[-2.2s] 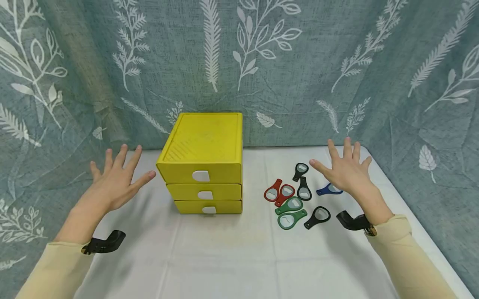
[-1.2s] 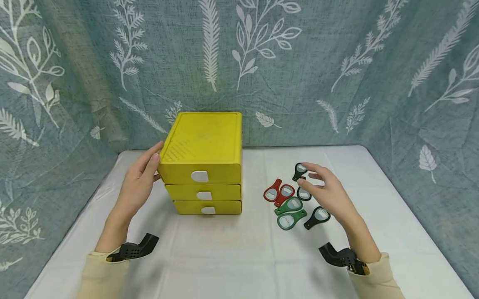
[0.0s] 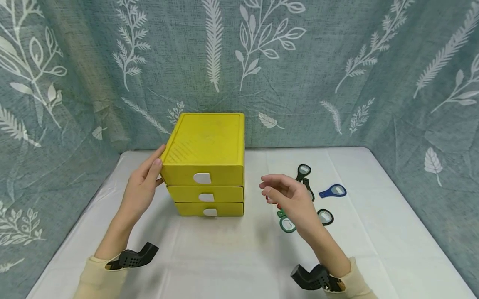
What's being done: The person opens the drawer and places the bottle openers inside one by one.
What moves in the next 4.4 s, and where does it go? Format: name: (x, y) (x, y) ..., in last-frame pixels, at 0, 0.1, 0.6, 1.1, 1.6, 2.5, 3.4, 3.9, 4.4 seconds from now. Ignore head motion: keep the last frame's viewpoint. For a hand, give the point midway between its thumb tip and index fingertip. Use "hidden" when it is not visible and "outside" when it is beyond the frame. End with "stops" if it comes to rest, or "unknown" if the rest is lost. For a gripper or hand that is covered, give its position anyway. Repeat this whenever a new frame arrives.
yellow plastic drawer with white handle: (202, 175) (202, 175) (202, 175) (202, 175) (202, 175) (201, 176) (201, 178) (200, 184) (198, 192)
right hand: (253, 183) (246, 185) (220, 187) (208, 181) (205, 178) (197, 180) (196, 181) (197, 187) (194, 198)

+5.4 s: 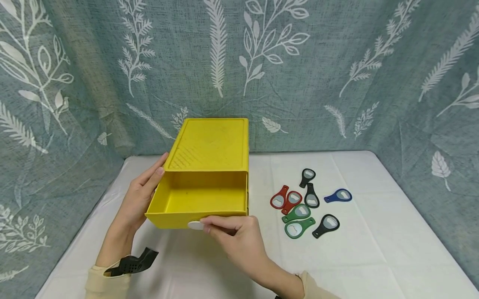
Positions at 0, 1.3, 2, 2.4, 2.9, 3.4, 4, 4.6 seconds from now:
right hand: (194, 223) (276, 211) (315, 209) (317, 215) (316, 218) stops

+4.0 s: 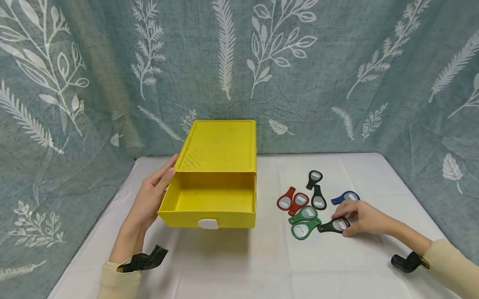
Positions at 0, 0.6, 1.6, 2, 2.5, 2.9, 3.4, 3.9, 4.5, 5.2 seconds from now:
black bottle opener: (335, 225) (334, 226) (335, 224) (340, 220) (335, 216) (324, 207) (304, 188) (284, 178) (235, 187) (210, 191)
right hand: (324, 224) (324, 223) (325, 222) (330, 219) (326, 215) (315, 205) (297, 189) (281, 181) (235, 187) (211, 192)

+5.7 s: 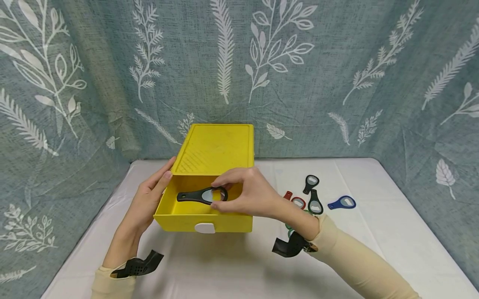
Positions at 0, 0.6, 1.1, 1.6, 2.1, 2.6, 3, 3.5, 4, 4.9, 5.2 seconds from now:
black bottle opener: (203, 196) (209, 211) stops
right hand: (205, 196) (212, 191) (262, 177) (305, 187) (304, 218) (301, 221) (302, 225) stops

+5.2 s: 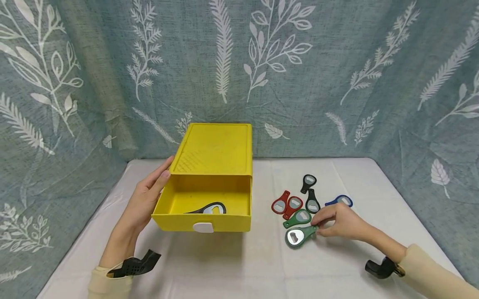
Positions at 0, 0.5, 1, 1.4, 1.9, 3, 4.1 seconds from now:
green bottle opener: (300, 235) (296, 229) (293, 215) (285, 187) (268, 173) (209, 184) (213, 198)
right hand: (302, 226) (301, 221) (299, 208) (293, 185) (278, 173) (220, 184) (220, 185)

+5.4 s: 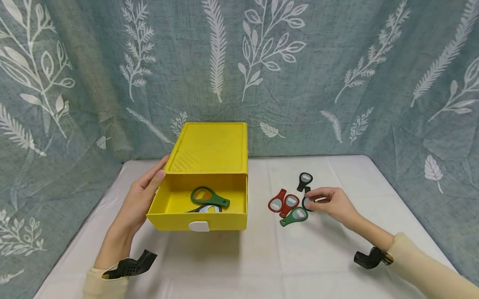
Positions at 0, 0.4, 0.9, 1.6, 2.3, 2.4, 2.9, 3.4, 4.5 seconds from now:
right hand: (294, 199) (294, 208) (292, 212) (289, 213) (287, 214) (287, 214) (286, 215) stops

